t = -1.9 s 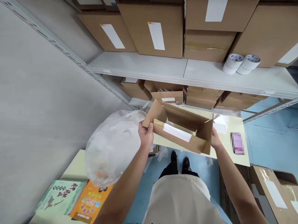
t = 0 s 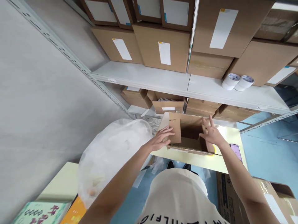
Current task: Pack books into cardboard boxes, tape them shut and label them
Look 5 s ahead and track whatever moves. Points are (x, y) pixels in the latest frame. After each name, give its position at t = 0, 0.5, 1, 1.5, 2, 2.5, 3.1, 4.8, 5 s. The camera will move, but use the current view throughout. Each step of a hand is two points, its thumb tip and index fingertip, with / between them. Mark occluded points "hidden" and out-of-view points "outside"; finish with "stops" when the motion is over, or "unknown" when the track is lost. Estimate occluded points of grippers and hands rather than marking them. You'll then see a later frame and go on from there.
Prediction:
small cardboard box with white labels: (187, 133) (187, 138) (183, 141) (182, 138) (184, 138) (184, 138) (181, 140) stops
orange and blue tape dispenser: (213, 152) (213, 152) (213, 152) (213, 152) (213, 152) (215, 136) (182, 129) (187, 141) (194, 138)
left hand: (171, 141)/(176, 135) (157, 145)/(171, 134) (158, 138)/(170, 134) (167, 140)/(155, 127) (177, 140)/(178, 128) (178, 143)/(176, 132) (180, 144)/(178, 135) (169, 138)/(165, 131) (183, 155)/(179, 131)
right hand: (199, 135)/(202, 118) (213, 159)/(207, 135) (200, 151)/(198, 141) (198, 143)/(208, 128) (198, 145)/(198, 136) (207, 147)/(207, 143) (198, 125)/(204, 132) (198, 131)/(206, 137) (197, 130)/(207, 136)

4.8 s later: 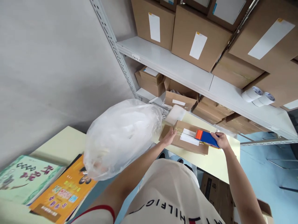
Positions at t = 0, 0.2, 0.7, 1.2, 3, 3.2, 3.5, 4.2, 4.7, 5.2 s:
small cardboard box with white labels: (189, 138) (190, 138) (193, 137) (193, 136) (196, 138) (196, 139) (195, 139) (202, 137) (201, 133) (195, 143)
orange and blue tape dispenser: (207, 138) (210, 137) (226, 145) (225, 146) (222, 161) stops
left hand: (178, 131)/(174, 124) (188, 150)/(189, 127) (186, 150)/(187, 127) (206, 154)/(208, 140) unknown
right hand: (211, 132)/(216, 140) (210, 131)/(216, 139) (226, 140)/(228, 148) (222, 145)/(224, 148) (215, 142)/(210, 139) (213, 144)/(211, 141) (204, 161)/(209, 153) (230, 149)/(229, 145) (216, 149)/(216, 149) (204, 158)/(211, 149)

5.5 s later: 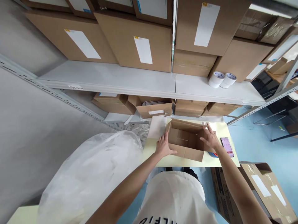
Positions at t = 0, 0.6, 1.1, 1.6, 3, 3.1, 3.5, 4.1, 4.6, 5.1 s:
small cardboard box with white labels: (186, 140) (188, 141) (193, 140) (194, 140) (187, 141) (187, 142) (186, 141) (187, 135) (189, 137) (189, 137)
book wrapped in white padding: (157, 127) (157, 127) (156, 126) (159, 126) (200, 140) (200, 141) (194, 145) (192, 145) (192, 145) hidden
left hand: (176, 152)/(168, 131) (179, 157)/(171, 136) (156, 135)/(149, 132) (162, 136)/(156, 134) (183, 140)/(183, 137) (184, 141)/(184, 137) (183, 144)/(183, 133) (167, 140)/(163, 133) (176, 156)/(174, 145) (171, 140)/(165, 133)
right hand: (201, 137)/(203, 128) (182, 143)/(185, 126) (174, 157)/(170, 142) (175, 156)/(170, 142) (197, 153)/(207, 140) (197, 153)/(207, 140) (199, 150)/(206, 138) (204, 132)/(204, 121) (205, 146)/(200, 138) (201, 133)/(201, 123)

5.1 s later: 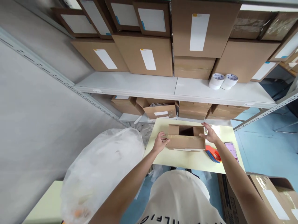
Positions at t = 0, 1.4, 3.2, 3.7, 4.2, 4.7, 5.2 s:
small cardboard box with white labels: (186, 138) (180, 140) hidden (182, 140) (181, 137) (182, 138) (179, 140)
orange and blue tape dispenser: (213, 154) (197, 134) (194, 137) (211, 138) (212, 138) (208, 140) (216, 153)
left hand: (168, 139)/(164, 132) (177, 155)/(176, 136) unknown
right hand: (199, 134)/(200, 125) (200, 128)/(205, 135) (193, 131)/(201, 137) (206, 133)/(213, 139) (210, 135)/(215, 141) (205, 139)/(210, 142) (213, 159)/(214, 154)

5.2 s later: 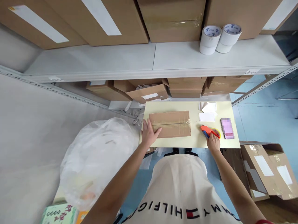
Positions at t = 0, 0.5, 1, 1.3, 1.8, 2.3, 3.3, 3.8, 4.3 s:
small cardboard box with white labels: (169, 124) (163, 126) (164, 126) (164, 126) (169, 124) (179, 120) (179, 127) (172, 121) (171, 119)
orange and blue tape dispenser: (210, 132) (210, 135) (210, 135) (210, 135) (209, 132) (205, 132) (185, 149) (186, 130) (187, 117)
left hand: (161, 127)/(151, 119) (152, 133)/(151, 124) (153, 123)/(152, 120) (153, 122)/(147, 113) (186, 132)/(188, 126) (202, 124)/(200, 126) (181, 130)/(186, 124) (175, 123)/(177, 116) (180, 113)/(179, 106)
right hand: (207, 137)/(209, 133) (180, 130)/(184, 117) (179, 119)/(182, 119) (191, 128)/(195, 124) (207, 136)/(208, 135) (210, 132)/(203, 134) (187, 145)/(183, 155) (190, 125)/(182, 129) (189, 122)/(186, 113)

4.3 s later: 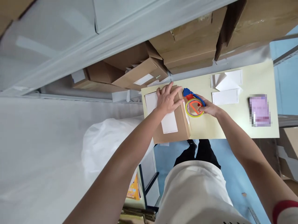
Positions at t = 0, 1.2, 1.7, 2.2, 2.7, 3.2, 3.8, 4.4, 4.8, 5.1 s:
small cardboard box with white labels: (168, 116) (155, 115) (157, 114) (160, 110) (161, 109) (157, 110) (156, 109) (154, 114) (150, 115) (150, 115)
orange and blue tape dispenser: (194, 103) (195, 106) (191, 137) (188, 95) (196, 140) (196, 98) (199, 127) (212, 126) (205, 109) hidden
left hand: (183, 99)/(180, 87) (180, 105)/(172, 87) (177, 102)/(167, 85) (173, 99)/(160, 78) (173, 96)/(161, 77) (179, 119)/(169, 95) (184, 120)/(177, 94) (186, 126)/(179, 102) (206, 131)/(199, 115) unknown
right hand: (198, 110)/(192, 96) (200, 113)/(195, 99) (193, 143)/(194, 127) (191, 98)/(186, 87) (199, 148)/(197, 131) (199, 101)/(196, 92) (204, 133)/(195, 122) (221, 137)/(218, 118) (207, 133)/(200, 126) (188, 33)/outside

